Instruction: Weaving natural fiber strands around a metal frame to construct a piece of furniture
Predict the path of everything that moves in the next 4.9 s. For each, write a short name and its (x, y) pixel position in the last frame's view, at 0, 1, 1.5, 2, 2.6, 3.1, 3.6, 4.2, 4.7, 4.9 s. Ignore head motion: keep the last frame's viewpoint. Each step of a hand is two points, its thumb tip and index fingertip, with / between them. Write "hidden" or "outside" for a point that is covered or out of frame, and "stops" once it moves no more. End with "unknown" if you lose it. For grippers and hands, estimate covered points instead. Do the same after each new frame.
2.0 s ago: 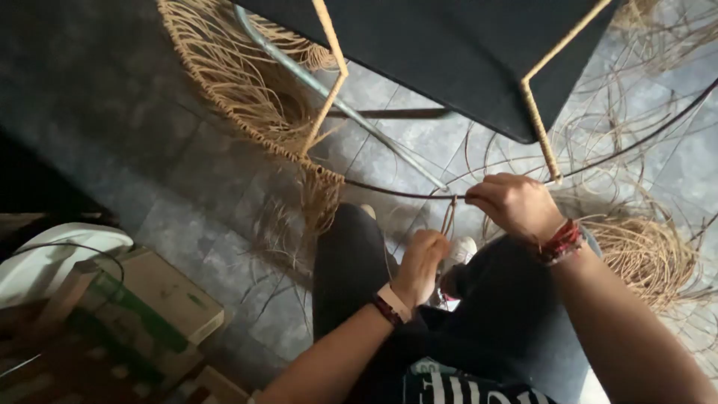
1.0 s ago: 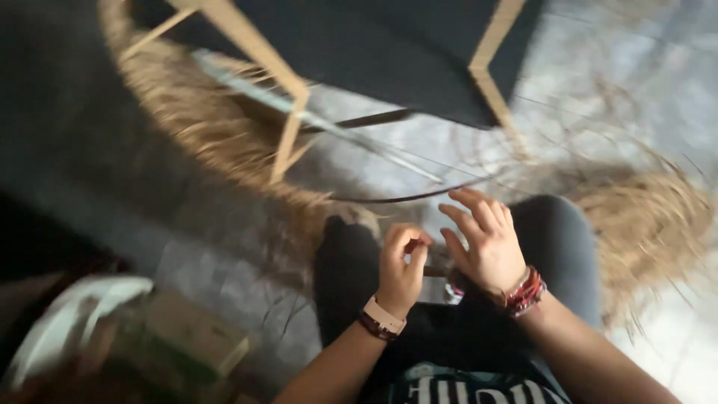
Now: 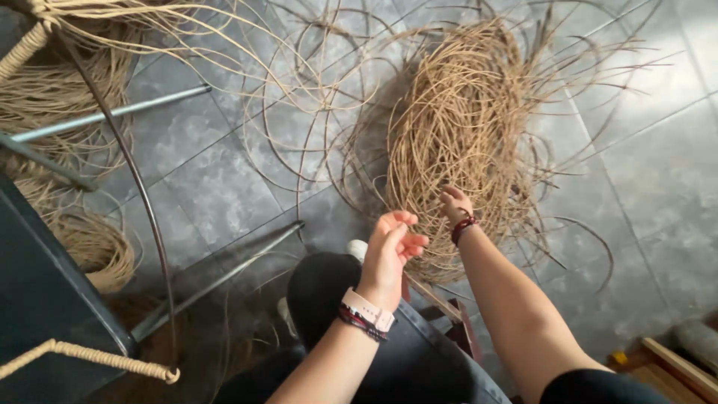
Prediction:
tan fiber strand: hidden (441, 251) (479, 269) (497, 296) (499, 285) (463, 307) (487, 313) (477, 297) (455, 328) (456, 274)
left hand: (404, 224)/(406, 216) (447, 242)/(463, 241) (414, 272)/(419, 273) (491, 319)/(500, 307) (498, 293)/(479, 253) (417, 265)/(440, 287) (486, 350)/(487, 343) (505, 330)/(497, 341) (413, 239)/(441, 250) (484, 325)/(495, 310)
right hand: (441, 193)/(442, 186) (468, 275)/(443, 246) (553, 242)/(536, 257) (510, 265)/(451, 286) (519, 275)/(508, 292) (489, 314)/(489, 311) (491, 261)/(492, 277) (472, 239)/(442, 240) (480, 336)/(462, 333) (463, 270)/(435, 253)

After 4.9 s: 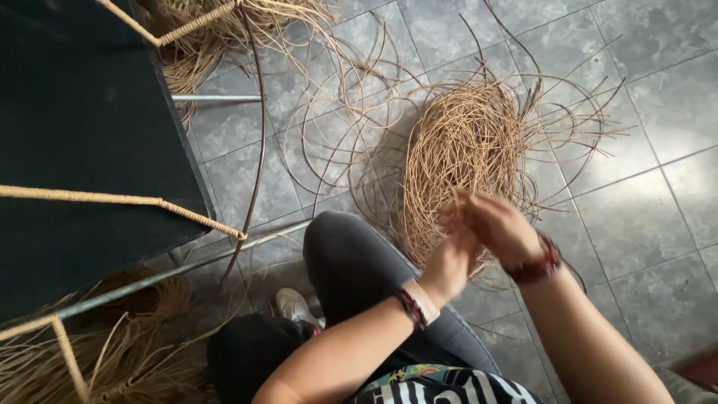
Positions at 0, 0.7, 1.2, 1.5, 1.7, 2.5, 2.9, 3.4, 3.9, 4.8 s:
tan fiber strand: (461, 208) (458, 218) (445, 230) (454, 224) (434, 224) (430, 230) (401, 272) (325, 329) (288, 346) (279, 347)
left hand: (479, 248)/(488, 242) (461, 232)/(475, 254) (407, 167)/(424, 171) (422, 193)/(443, 204) (367, 176)/(395, 179) (405, 215)/(433, 212) (398, 278)/(392, 280) (339, 346)/(311, 293) (299, 366)/(266, 327) (291, 363)/(250, 333)
right hand: (467, 198)/(447, 194) (481, 188)/(457, 189) (475, 255)/(458, 263) (474, 232)/(457, 236) (474, 243)/(459, 254) (469, 248)/(460, 247) (414, 276)/(407, 267) (329, 334)/(331, 328) (289, 352)/(295, 339) (281, 351)/(293, 341)

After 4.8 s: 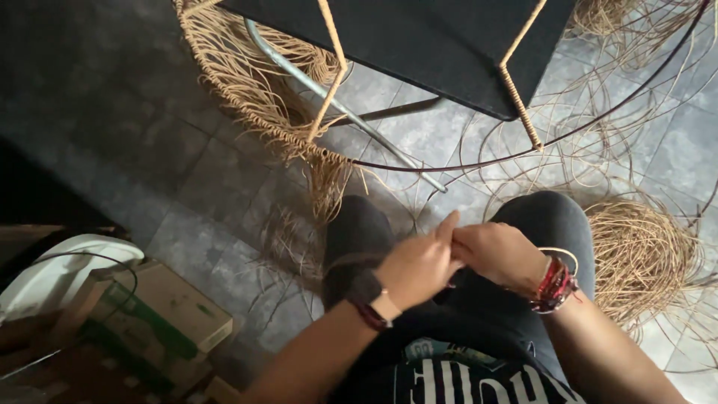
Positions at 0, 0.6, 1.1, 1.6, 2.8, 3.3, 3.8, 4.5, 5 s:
tan fiber strand: (454, 245) (433, 219) (432, 211) (417, 172) (464, 182) (445, 200) (450, 199) (452, 209) (447, 201)
left hand: (459, 264)/(453, 214) (387, 216)/(374, 221) (382, 214)/(385, 214) (405, 194)/(409, 166) (468, 158)/(462, 152) (442, 225)/(441, 239) (469, 224)/(466, 227) (483, 278)/(474, 287) (465, 253)/(453, 269)
right hand: (450, 248)/(458, 251) (486, 236)/(486, 249) (486, 221)/(481, 226) (436, 164)/(426, 150) (467, 199)/(465, 194) (451, 207)/(451, 201) (461, 197)/(457, 197) (465, 195)/(461, 195) (464, 193)/(455, 192)

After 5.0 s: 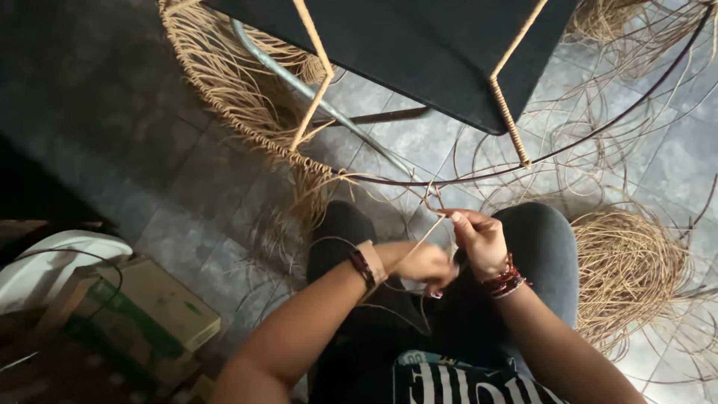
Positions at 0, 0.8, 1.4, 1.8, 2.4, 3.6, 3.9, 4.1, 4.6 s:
tan fiber strand: (435, 222) (445, 204) (435, 202) (439, 208) (442, 205) (432, 203) stops
left hand: (452, 276)/(439, 292) (460, 224)/(456, 233) (461, 212)/(453, 218) (462, 211)/(448, 204) (420, 241)/(432, 193) (406, 154)/(415, 171) (403, 142)/(413, 156) (407, 138)/(417, 152) (398, 169)/(402, 188)
right hand: (452, 215)/(444, 213) (458, 208)/(453, 207) (460, 209)/(450, 211) (467, 212)/(456, 221) (454, 228)/(441, 231) (446, 233)/(442, 237) (446, 243)/(440, 247) (446, 242)/(442, 246) (445, 249)/(435, 256)

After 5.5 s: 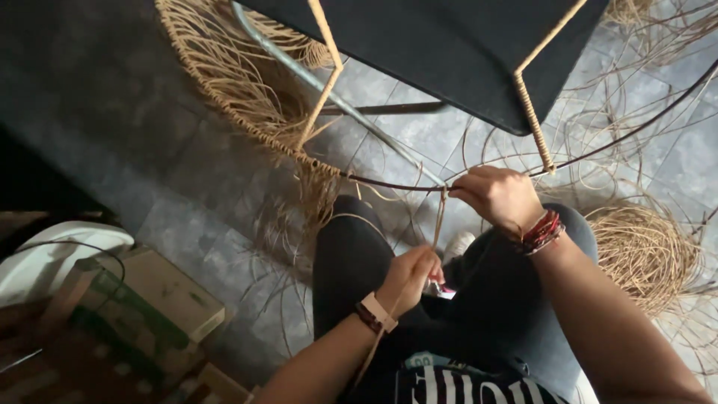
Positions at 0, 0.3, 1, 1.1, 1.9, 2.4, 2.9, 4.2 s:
tan fiber strand: (440, 220) (438, 219) (438, 193) (437, 191) (359, 180) (343, 185) (334, 204) hidden
left hand: (436, 253)/(437, 272) (433, 257)/(428, 261) (439, 198)/(438, 190) (436, 194)/(439, 190) (363, 176)/(354, 151) (343, 198)/(333, 208) (322, 224)/(315, 221) (634, 257)/(636, 271)
right hand: (453, 191)/(460, 188) (442, 195)/(443, 188) (446, 191)/(443, 180) (446, 190)/(446, 179) (367, 183)/(367, 176) (358, 176)/(361, 172) (396, 209)/(385, 180) (554, 281)/(555, 280)

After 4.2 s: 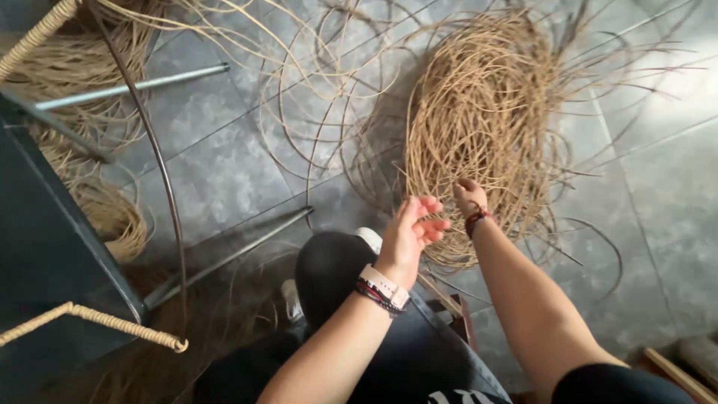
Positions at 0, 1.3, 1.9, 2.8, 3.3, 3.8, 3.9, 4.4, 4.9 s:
tan fiber strand: hidden (450, 258) (513, 297) (499, 329) (497, 326) (527, 342) (513, 338) (521, 323) (511, 334)
left hand: (412, 198)/(432, 200) (445, 238)/(452, 253) (454, 310)/(472, 288) (493, 311)/(507, 316) (469, 277)/(500, 280) (509, 391)/(519, 384) (492, 319)/(525, 334) (502, 386)/(494, 381) (514, 363)/(513, 364)
right hand: (455, 184)/(459, 177) (511, 290)/(476, 255) (561, 300)/(529, 316) (512, 344)/(485, 339) (506, 360)/(494, 369) (546, 269)/(523, 285) (535, 324)/(517, 350) (566, 251)/(534, 257) (508, 317)/(478, 280)

